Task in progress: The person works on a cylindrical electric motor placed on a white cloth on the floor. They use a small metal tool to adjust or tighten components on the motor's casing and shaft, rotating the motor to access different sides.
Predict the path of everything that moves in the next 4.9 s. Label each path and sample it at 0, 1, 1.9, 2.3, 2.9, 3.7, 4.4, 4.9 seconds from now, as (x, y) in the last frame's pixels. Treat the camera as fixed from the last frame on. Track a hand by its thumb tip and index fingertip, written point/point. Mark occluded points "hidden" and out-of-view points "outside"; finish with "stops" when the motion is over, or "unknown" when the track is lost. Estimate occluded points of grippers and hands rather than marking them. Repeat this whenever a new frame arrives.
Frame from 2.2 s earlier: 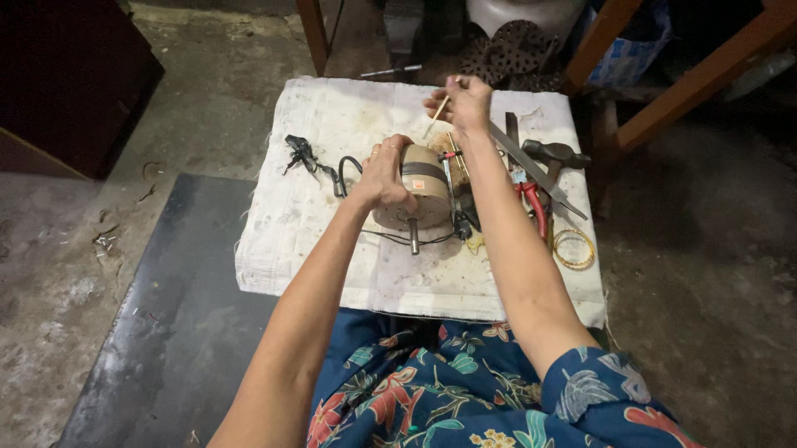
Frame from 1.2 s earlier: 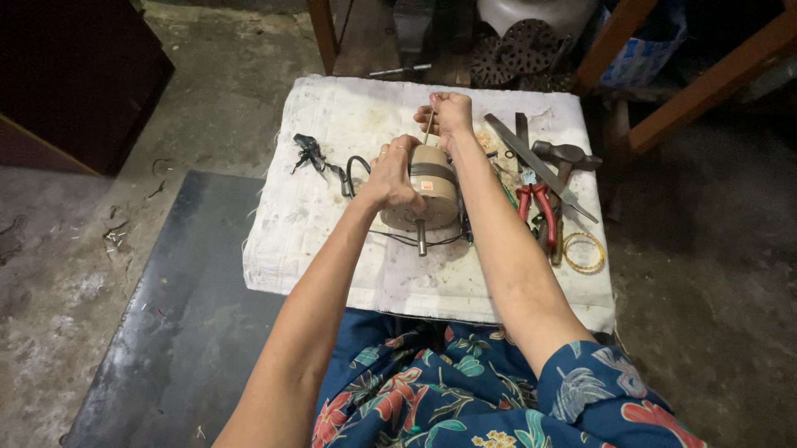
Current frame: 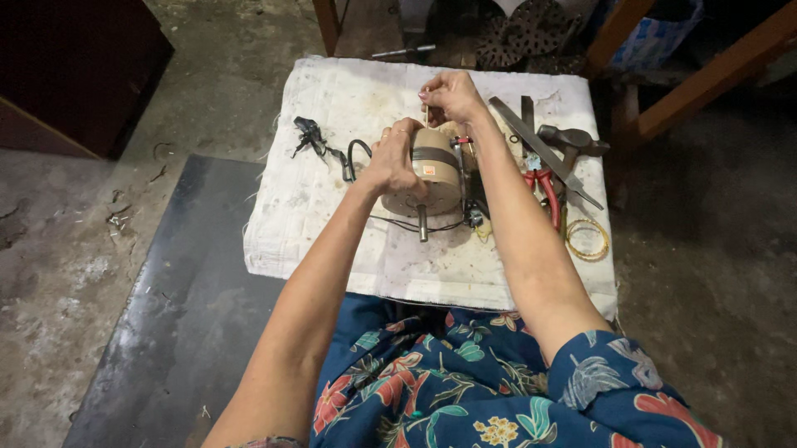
long thin metal bolt: (426, 112) (424, 112) (424, 117) (425, 116) (418, 121) (418, 121) (396, 124) (402, 131)
left hand: (422, 190)/(420, 131) (421, 196)/(422, 124) (420, 195)/(420, 127) (419, 193)/(420, 125) (427, 138)/(413, 141) (427, 141)/(385, 107) (410, 129)/(385, 103) (393, 111)/(391, 116)
right hand: (421, 95)/(423, 94) (415, 100)/(419, 96) (418, 107)/(423, 104) (417, 110)/(424, 101) (428, 185)/(477, 160) (394, 215)/(481, 164) (401, 220)/(477, 159) (403, 222)/(477, 162)

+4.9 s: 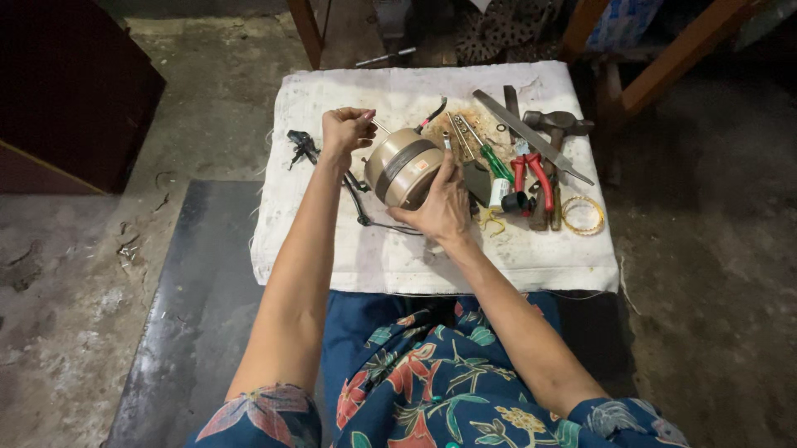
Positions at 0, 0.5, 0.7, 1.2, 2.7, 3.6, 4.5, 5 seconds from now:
long thin metal bolt: (377, 126) (381, 128) (384, 128) (385, 130) (382, 131) (385, 132) (388, 135) (389, 137)
left hand: (373, 112)/(372, 116) (377, 114)/(372, 125) (381, 113)/(373, 129) (379, 117)/(380, 125) (377, 119)/(368, 144) (385, 119)/(378, 141) (390, 126)/(381, 131) (388, 134)/(386, 135)

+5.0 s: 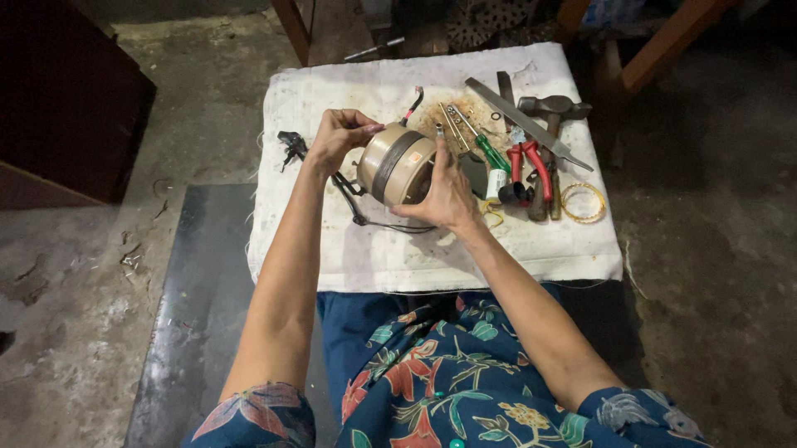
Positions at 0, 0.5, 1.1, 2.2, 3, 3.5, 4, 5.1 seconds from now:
beige cylindrical electric motor: (397, 164) (401, 166) (406, 158) (408, 147) (409, 145) (402, 152) (398, 158) (399, 149)
left hand: (377, 127)/(375, 128) (388, 127)/(382, 128) (418, 182)/(369, 116) (412, 174)/(370, 112) (418, 169)/(370, 110) (409, 178)/(364, 118) (398, 190)/(352, 128) (403, 183)/(356, 122)
right hand: (394, 212)/(444, 132) (393, 208)/(447, 129) (407, 209)/(455, 143) (440, 182)/(457, 154) (448, 176)/(455, 158) (447, 175)/(454, 159) (448, 180)/(448, 162) (447, 160)/(433, 140)

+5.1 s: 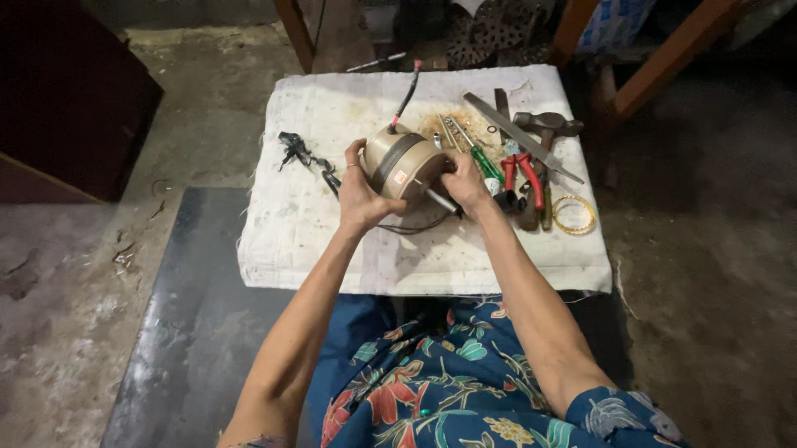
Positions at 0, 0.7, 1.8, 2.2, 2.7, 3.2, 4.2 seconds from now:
black cable with thin wire ends: (384, 228) (384, 228) (347, 228) (319, 222) stops
left hand: (404, 201)/(360, 138) (397, 212)/(354, 151) (406, 258)/(402, 248) (340, 269)/(345, 248) (423, 174)/(363, 126) (410, 181)/(377, 143) (403, 186)/(379, 135)
right hand: (447, 179)/(434, 158) (449, 182)/(436, 145) (440, 179)/(434, 150) (439, 180)/(433, 150) (447, 177)/(435, 145) (454, 136)/(457, 130) (438, 142)/(450, 128)

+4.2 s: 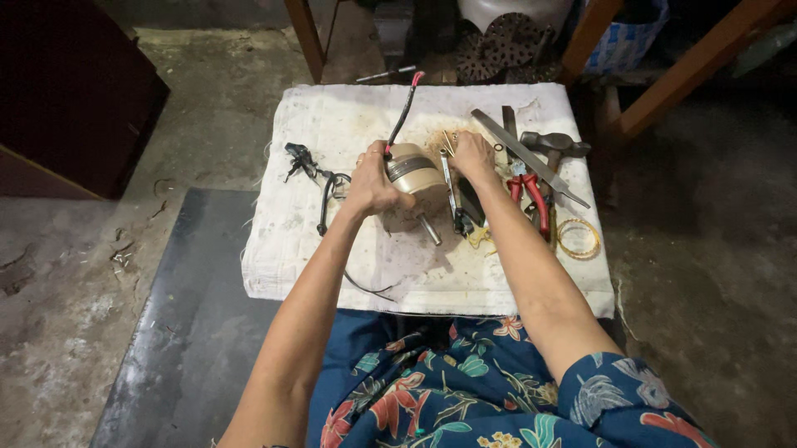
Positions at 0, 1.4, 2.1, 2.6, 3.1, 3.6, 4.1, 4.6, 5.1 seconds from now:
beige cylindrical electric motor: (410, 182) (413, 188) (416, 190) (420, 194) stops
long thin metal bolt: (450, 143) (434, 99) (456, 112) (441, 129) (435, 150) (460, 136) (452, 129) (454, 129) (439, 135)
left hand: (411, 202)/(389, 149) (409, 202)/(393, 144) (404, 220)/(393, 152) (407, 233)/(409, 161) (408, 234)/(412, 167) (410, 236)/(406, 172) (414, 245)/(400, 158) (415, 241)/(410, 174) (416, 244)/(407, 173)
right hand: (446, 157)/(458, 143) (424, 113)/(418, 113) (446, 126)/(439, 127) (446, 139)/(442, 138) (456, 150)/(457, 139) (464, 131)/(470, 113) (454, 110)/(452, 89) (454, 108)/(449, 88) (439, 114)/(433, 97)

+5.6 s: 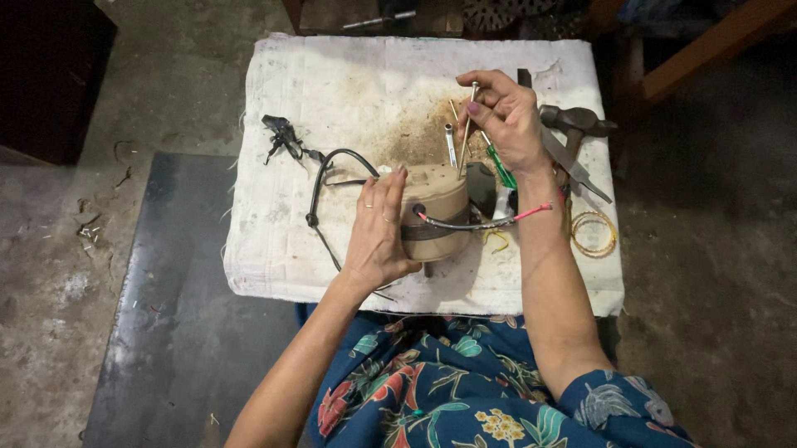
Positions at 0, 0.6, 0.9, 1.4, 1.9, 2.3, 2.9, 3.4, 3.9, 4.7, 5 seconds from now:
beige cylindrical electric motor: (430, 213) (430, 215) (429, 214) (421, 185) (401, 186) (397, 194) (400, 199) stops
long thin metal bolt: (467, 128) (469, 128) (475, 123) (493, 129) (487, 119) (445, 116) (437, 112) (431, 108) (429, 112) (416, 118) (413, 121)
left hand: (421, 265)/(403, 166) (419, 265)/(419, 182) (414, 260)/(415, 179) (396, 210)/(398, 132) (363, 222)/(377, 131) (364, 234)/(369, 149) (379, 234)/(320, 127) (418, 248)/(401, 132) (418, 234)/(416, 156) (407, 228)/(414, 154) (408, 229)/(412, 158)
right hand: (466, 106)/(461, 82) (466, 101)/(462, 80) (474, 99)/(473, 78) (506, 101)/(507, 84) (504, 100)/(502, 94) (463, 90)/(461, 83) (449, 84)/(446, 77) (442, 80)/(437, 76) (436, 83)/(431, 80) (411, 105)/(405, 96) (406, 108)/(399, 97)

